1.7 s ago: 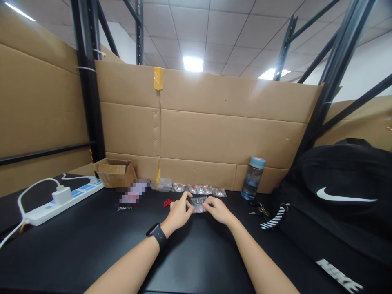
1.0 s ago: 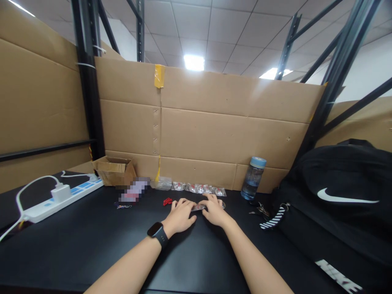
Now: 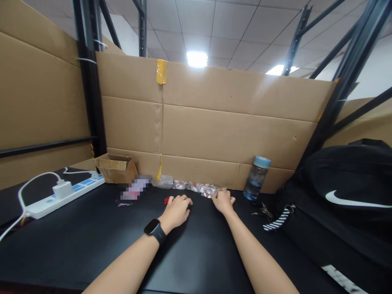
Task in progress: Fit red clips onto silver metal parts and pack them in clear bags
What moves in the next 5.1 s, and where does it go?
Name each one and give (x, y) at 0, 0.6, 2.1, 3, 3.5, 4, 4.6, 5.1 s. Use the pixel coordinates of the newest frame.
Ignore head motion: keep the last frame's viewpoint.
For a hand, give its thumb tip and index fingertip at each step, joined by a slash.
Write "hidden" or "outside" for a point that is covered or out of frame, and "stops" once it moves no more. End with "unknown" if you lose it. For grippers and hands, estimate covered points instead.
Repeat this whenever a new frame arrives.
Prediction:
silver metal disc: hidden (222, 204) (215, 194) (216, 197) (215, 198) (203, 200) (201, 200) (200, 200)
red clip: hidden (185, 207) (180, 240) (186, 239) (193, 235) (195, 201) stops
left hand: (188, 210)/(192, 206) (184, 207)/(188, 210) (201, 223)/(204, 211) (188, 238)/(191, 239) (190, 237)/(194, 237) (196, 203)/(195, 204) (196, 202)/(197, 201) (194, 199)/(196, 204)
right hand: (212, 195)/(214, 199) (221, 211)/(218, 206) (209, 196)/(208, 191) (213, 199)/(211, 194) (211, 200)/(210, 196) (197, 206)/(199, 195) (196, 208)/(197, 196) (197, 205)/(199, 202)

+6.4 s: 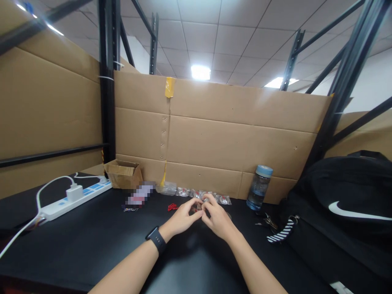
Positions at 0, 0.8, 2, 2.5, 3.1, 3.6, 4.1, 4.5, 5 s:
silver metal disc: (200, 207) (200, 219) (204, 226) stops
silver metal disc: hidden hidden (226, 210) (204, 207) (207, 204) (205, 205) stops
red clip: (198, 207) (202, 216) (205, 223) stops
red clip: hidden hidden (189, 209) (197, 206) (199, 202) (196, 201) (198, 203) stops
left hand: (203, 211)/(205, 205) (197, 213)/(200, 209) (188, 209)/(192, 209) (201, 209)/(200, 207) (197, 203)/(202, 204) (197, 202)/(198, 204) (199, 205)/(199, 203) (198, 206)/(200, 207) (198, 207)/(199, 208)
right hand: (205, 212)/(203, 213) (205, 216)/(205, 218) (225, 216)/(223, 208) (200, 214)/(200, 202) (204, 209)/(205, 197) (202, 212)/(203, 200) (199, 214)/(200, 201) (199, 213)/(200, 200) (200, 211)/(202, 203)

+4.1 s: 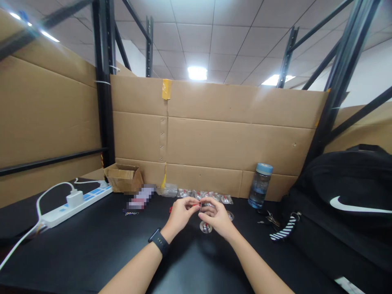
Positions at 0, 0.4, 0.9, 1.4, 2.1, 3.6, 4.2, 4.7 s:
silver metal disc: (205, 207) (205, 207) (205, 206) (205, 206) (205, 206) (204, 222) (193, 233) (193, 233)
red clip: (199, 204) (200, 205) (200, 205) (200, 206) (200, 204) (202, 217) (195, 227) (195, 227)
left hand: (200, 206)/(200, 204) (199, 207)/(201, 208) (199, 208)/(200, 209) (198, 208)/(200, 209) (201, 204)/(201, 207) (201, 221)/(204, 220) (170, 203)/(170, 199) (192, 212)/(194, 205)
right hand: (200, 216)/(201, 202) (201, 215)/(201, 201) (202, 212)/(204, 204) (201, 212)/(204, 209) (202, 210)/(204, 207) (206, 215)/(205, 216) (201, 234)/(195, 227) (209, 229)/(203, 229)

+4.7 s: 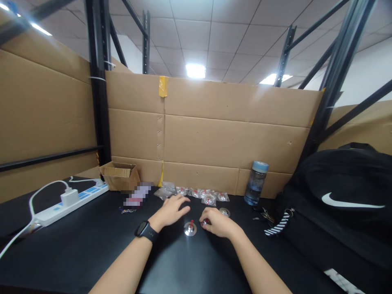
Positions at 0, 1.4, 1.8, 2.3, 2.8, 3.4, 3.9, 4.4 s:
silver metal disc: (205, 223) (198, 206) (198, 207) (201, 206) (202, 206) (205, 204) (210, 199) (216, 199)
silver metal disc: (190, 229) (196, 205) (197, 206) (200, 205) (200, 206) (203, 204) (208, 199) (214, 199)
red clip: (202, 224) hidden (199, 213) hidden hidden hidden hidden hidden
red clip: (192, 224) (196, 201) (197, 209) (195, 209) (197, 210) (200, 206) (210, 200) (211, 202)
small clear plastic bag: (164, 193) (164, 193) (164, 193) (162, 193) (163, 197) (158, 195) (198, 210) (211, 230)
left hand: (188, 209)/(190, 203) (196, 206)/(195, 205) (196, 205)/(195, 204) (164, 201)/(170, 199) (164, 203)/(162, 202) (158, 196)/(158, 201) (191, 208)/(196, 200) (203, 228)/(210, 232)
right hand: (205, 226)/(199, 225) (200, 207)/(196, 198) (199, 213)/(196, 200) (200, 211)/(199, 200) (201, 211)/(200, 201) (205, 208)/(203, 198) (213, 199)/(211, 190) (212, 203)/(211, 193)

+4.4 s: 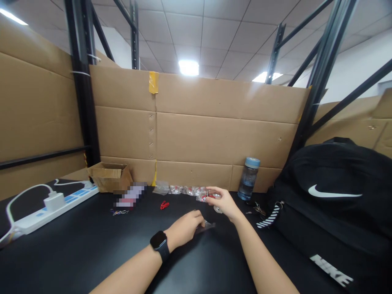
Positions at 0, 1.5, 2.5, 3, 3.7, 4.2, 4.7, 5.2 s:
silver metal disc: (210, 196) (215, 210) (209, 212) (209, 212) (203, 212) hidden hidden hidden
silver metal disc: (208, 196) (213, 210) (207, 212) (207, 212) (202, 214) hidden hidden hidden
red clip: (205, 198) (211, 209) (206, 211) (206, 211) (203, 211) hidden hidden hidden
small clear plastic bag: (205, 226) (197, 214) (195, 210) (196, 211) (194, 208) (196, 209) (196, 211) (200, 216)
left hand: (197, 224)/(205, 228) (195, 224)/(200, 227) (200, 230)/(204, 225) (198, 228)/(206, 223) (196, 232)/(207, 225) (196, 232)/(206, 224) (191, 229)/(202, 227) (193, 221)/(195, 216)
right hand: (206, 199)/(205, 190) (213, 221)/(210, 214) (206, 223)/(203, 216) (205, 222)/(207, 215) (205, 219)/(201, 211) (203, 213)/(199, 204) (199, 209)/(197, 200) (207, 218)/(202, 213)

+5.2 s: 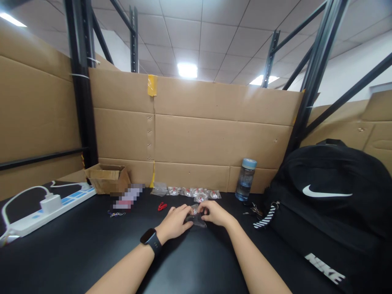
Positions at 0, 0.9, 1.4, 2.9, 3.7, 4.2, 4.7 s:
red clip: hidden (196, 211) (196, 212) (195, 209) (202, 192) (201, 194) (201, 196)
small clear plastic bag: (197, 216) (194, 208) (193, 209) (191, 208) (197, 191) (196, 193) (200, 195)
left hand: (190, 222)/(192, 217) (190, 206)/(191, 209) (189, 209)/(190, 207) (191, 209)/(191, 207) (180, 205)/(182, 194) (165, 203)/(169, 199) (166, 209)/(172, 206)
right hand: (204, 219)/(199, 214) (198, 204)/(198, 206) (197, 208)/(197, 209) (195, 212)/(197, 209) (202, 196)/(203, 192) (198, 196)/(198, 191) (215, 211)/(213, 209)

